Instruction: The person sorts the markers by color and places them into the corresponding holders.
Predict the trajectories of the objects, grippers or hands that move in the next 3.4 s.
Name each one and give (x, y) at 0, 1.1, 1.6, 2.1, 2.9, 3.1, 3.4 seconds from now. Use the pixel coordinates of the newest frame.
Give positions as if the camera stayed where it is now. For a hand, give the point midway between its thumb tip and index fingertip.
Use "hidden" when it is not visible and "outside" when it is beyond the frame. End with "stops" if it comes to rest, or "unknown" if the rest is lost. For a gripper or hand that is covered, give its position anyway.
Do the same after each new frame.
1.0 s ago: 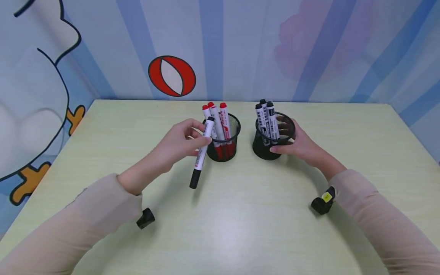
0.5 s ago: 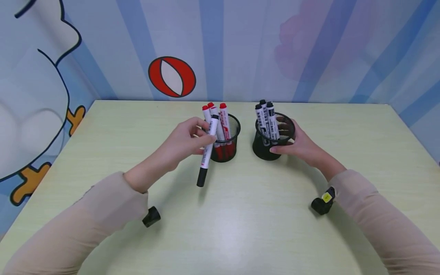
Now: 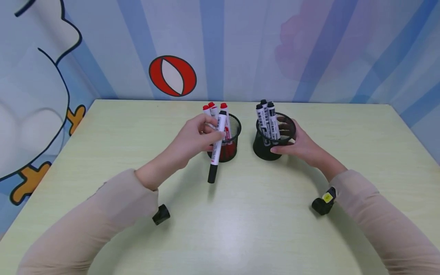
white marker with black cap: (217, 147) (232, 144) (238, 139) (245, 132) (254, 121) (256, 118) hidden
left hand: (221, 131) (234, 128) (238, 124) (244, 118) (251, 107) (253, 104) unknown

